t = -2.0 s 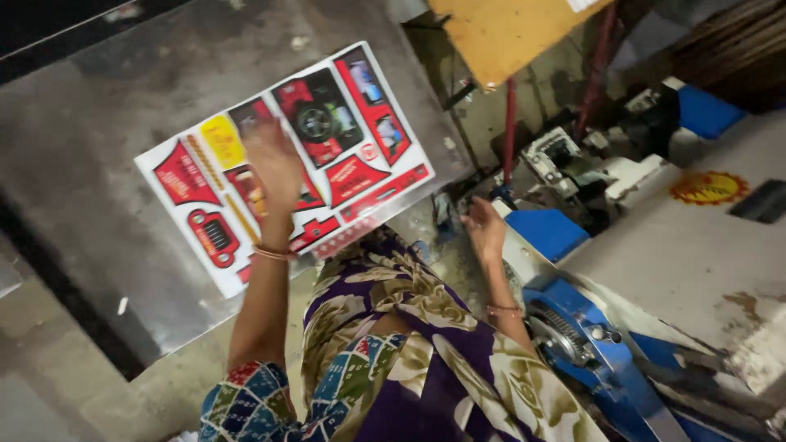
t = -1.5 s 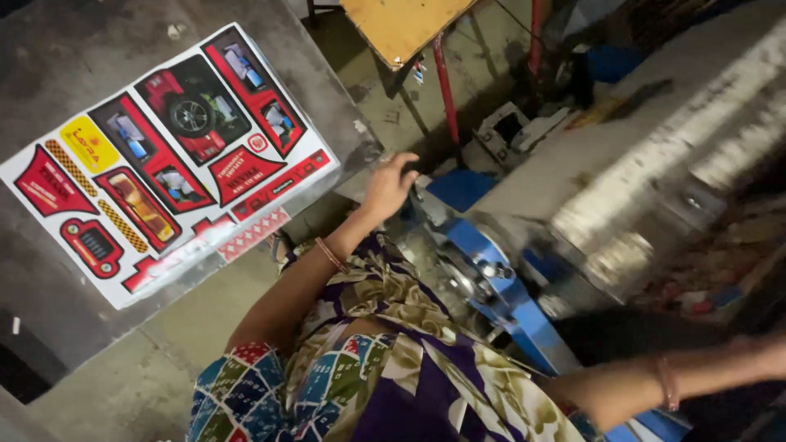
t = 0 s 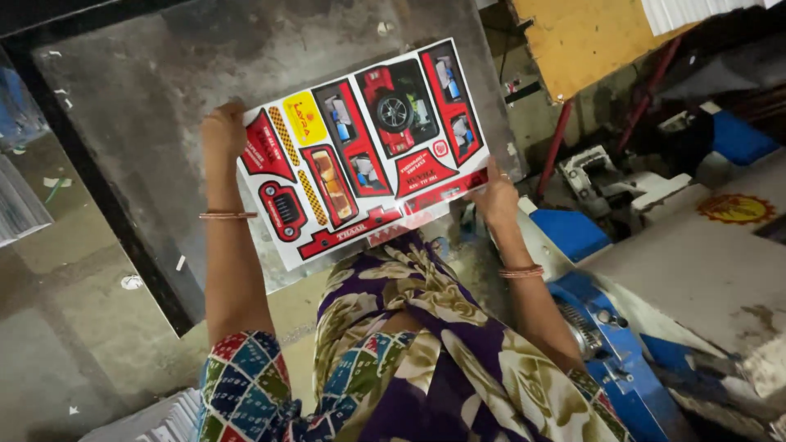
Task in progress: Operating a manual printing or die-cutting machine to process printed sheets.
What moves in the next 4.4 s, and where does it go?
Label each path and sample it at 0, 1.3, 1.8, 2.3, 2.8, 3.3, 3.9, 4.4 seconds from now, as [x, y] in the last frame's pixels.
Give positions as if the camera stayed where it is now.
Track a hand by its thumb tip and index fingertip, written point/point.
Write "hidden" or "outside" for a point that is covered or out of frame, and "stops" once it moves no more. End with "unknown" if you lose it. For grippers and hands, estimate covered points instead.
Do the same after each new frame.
red jeep sticker sheet: [362, 153] [388, 150] [388, 150] hidden hidden hidden hidden hidden
red jeep sticker sheet: hidden outside [413, 161] [354, 176] [384, 179] [384, 179] [384, 179] hidden
red jeep sticker sheet: hidden outside outside hidden hidden hidden [638, 194] [364, 176]
left hand: [239, 109]/[241, 109] [598, 241]/[602, 231] [280, 150]/[279, 145] [228, 136]/[196, 117] [263, 127]/[252, 119] [540, 219]/[546, 200] [548, 199]/[546, 199] [247, 161]/[243, 155]
right hand: [467, 198]/[496, 153] [666, 243]/[678, 257] [474, 213]/[477, 193] [465, 222]/[491, 176] [489, 224]/[513, 195] outside [557, 248]/[562, 229] [441, 226]/[450, 200]

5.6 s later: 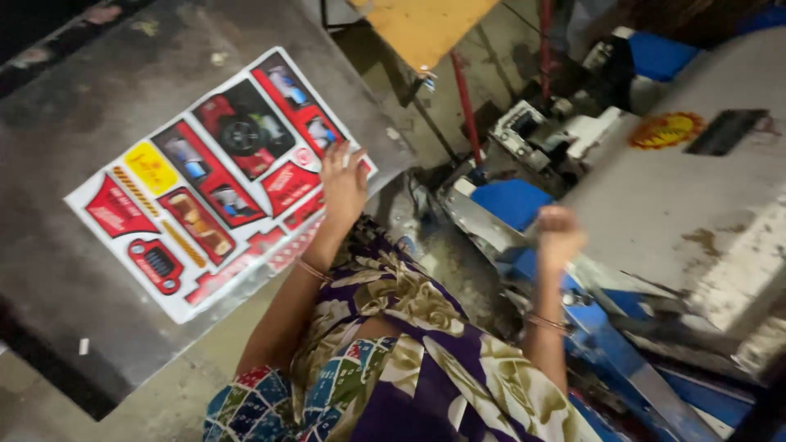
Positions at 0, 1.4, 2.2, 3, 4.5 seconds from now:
red jeep sticker sheet: hidden [193, 195] [199, 180] [199, 180] hidden
red jeep sticker sheet: hidden [599, 188] hidden [695, 148] [216, 189]
left hand: [356, 167]/[355, 151] [96, 225]/[89, 217] [129, 167]/[120, 160] [452, 195]/[454, 178] [66, 188]/[69, 180]
right hand: [570, 226]/[567, 220] [306, 221]/[301, 181] [383, 199]/[393, 175] [614, 177]/[642, 174] [332, 204]/[339, 158]

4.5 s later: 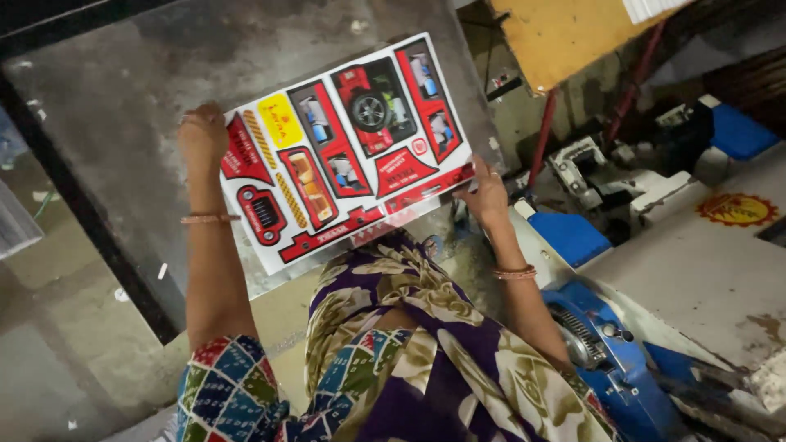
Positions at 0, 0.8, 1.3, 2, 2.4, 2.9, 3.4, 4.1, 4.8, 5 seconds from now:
red jeep sticker sheet: [344, 153] [295, 123] [295, 123] hidden hidden hidden hidden hidden hidden hidden
red jeep sticker sheet: hidden hidden [562, 112] [288, 149] [320, 149] [373, 147] [373, 147] hidden hidden hidden
red jeep sticker sheet: hidden hidden [759, 145] hidden hidden hidden [741, 287] [346, 161] [303, 142] [297, 128]
left hand: [226, 118]/[228, 111] [536, 202]/[540, 182] [449, 147]/[450, 145] [168, 127]/[138, 101] [186, 99]/[183, 94] [499, 197]/[512, 177] [558, 237]/[563, 226] [172, 136]/[164, 129] [178, 95]/[171, 91] [168, 83]/[158, 72]
right hand: [458, 198]/[481, 155] [747, 283]/[744, 283] [478, 190]/[494, 164] [402, 207]/[409, 149] [428, 202]/[450, 163] [620, 306]/[614, 304] [694, 266]/[720, 280] [389, 197]/[397, 170] [411, 188]/[440, 151] [410, 140]/[428, 141]

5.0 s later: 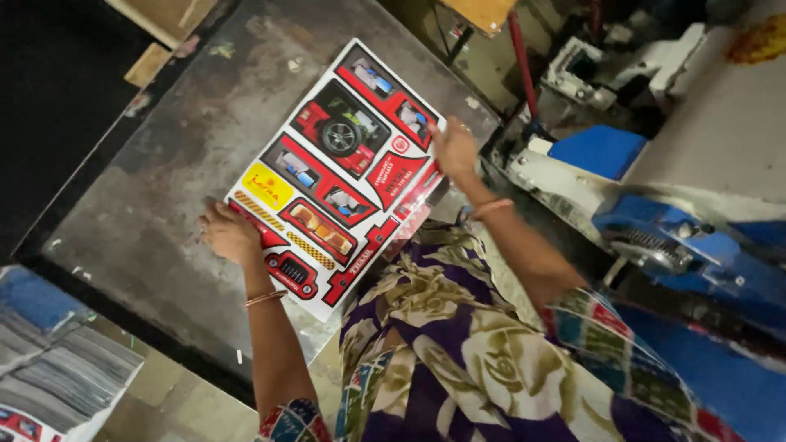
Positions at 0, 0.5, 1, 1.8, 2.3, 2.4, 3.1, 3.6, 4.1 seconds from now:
red jeep sticker sheet: [334, 180] [330, 178] [334, 173] [363, 167] [363, 193] [373, 211] [373, 211] [373, 211] hidden
red jeep sticker sheet: hidden hidden hidden hidden hidden hidden hidden [684, 121] [328, 223]
left hand: [224, 204]/[212, 201] [215, 196]/[207, 198] [206, 195]/[195, 198] [210, 187]/[202, 196] [211, 204]/[199, 214] [221, 203]/[199, 218] [536, 182]/[528, 168] [517, 186]/[516, 177] [209, 263]/[201, 268]
right hand: [428, 133]/[445, 124] [435, 131]/[442, 126] [430, 135]/[437, 129] [433, 129]/[440, 123] [481, 176]/[478, 168] [508, 193]/[507, 186] outside [539, 212]/[558, 171] [402, 239]/[402, 205]

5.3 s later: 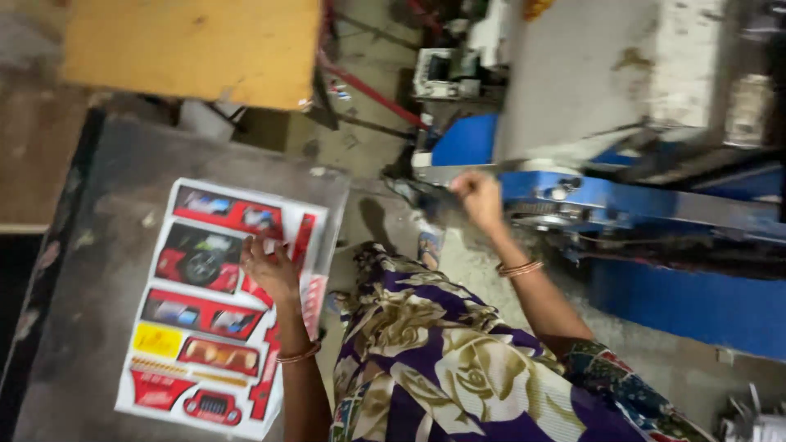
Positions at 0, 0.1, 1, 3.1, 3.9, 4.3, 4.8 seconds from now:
red jeep sticker sheet: hidden hidden [265, 211] [207, 346] hidden hidden hidden
red jeep sticker sheet: hidden hidden [446, 46] [504, 74] [206, 370] [222, 344] [212, 345]
left hand: [271, 249]/[260, 238] [292, 236]/[279, 220] [235, 285]/[233, 283] [384, 223]/[380, 201] outside [145, 426]/[144, 416] [219, 312]/[193, 309]
right hand: [462, 184]/[457, 186] [541, 137]/[537, 145] [323, 261]/[315, 238] [436, 136]/[468, 105] [295, 330]/[270, 299] [312, 265]/[288, 236] [390, 255]/[381, 236]

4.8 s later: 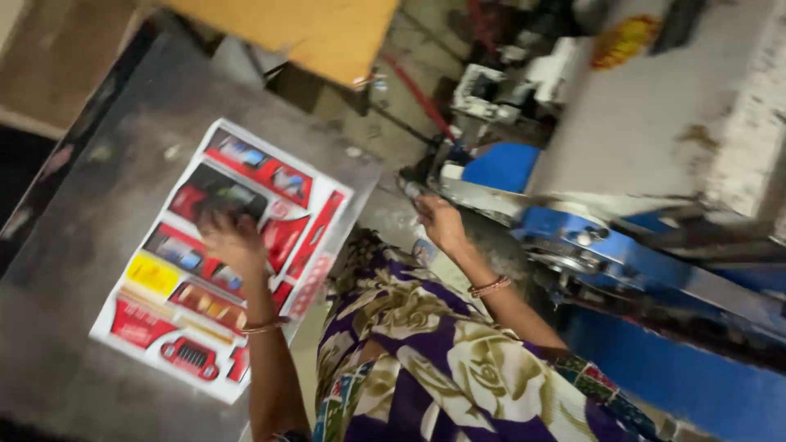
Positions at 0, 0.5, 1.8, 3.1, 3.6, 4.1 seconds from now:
red jeep sticker sheet: hidden hidden [232, 289] [294, 238] [294, 238] hidden
red jeep sticker sheet: hidden hidden hidden [691, 76] [349, 178] [246, 294]
left hand: [242, 221]/[218, 210] [419, 178]/[413, 160] [144, 332]/[136, 326] [461, 181]/[466, 160] [245, 238]/[228, 239] [136, 364]/[115, 367]
right hand: [423, 216]/[420, 196] outside/[779, 97] [360, 235]/[345, 192] [638, 109]/[656, 102] [400, 217]/[396, 196] [361, 261]/[343, 213]

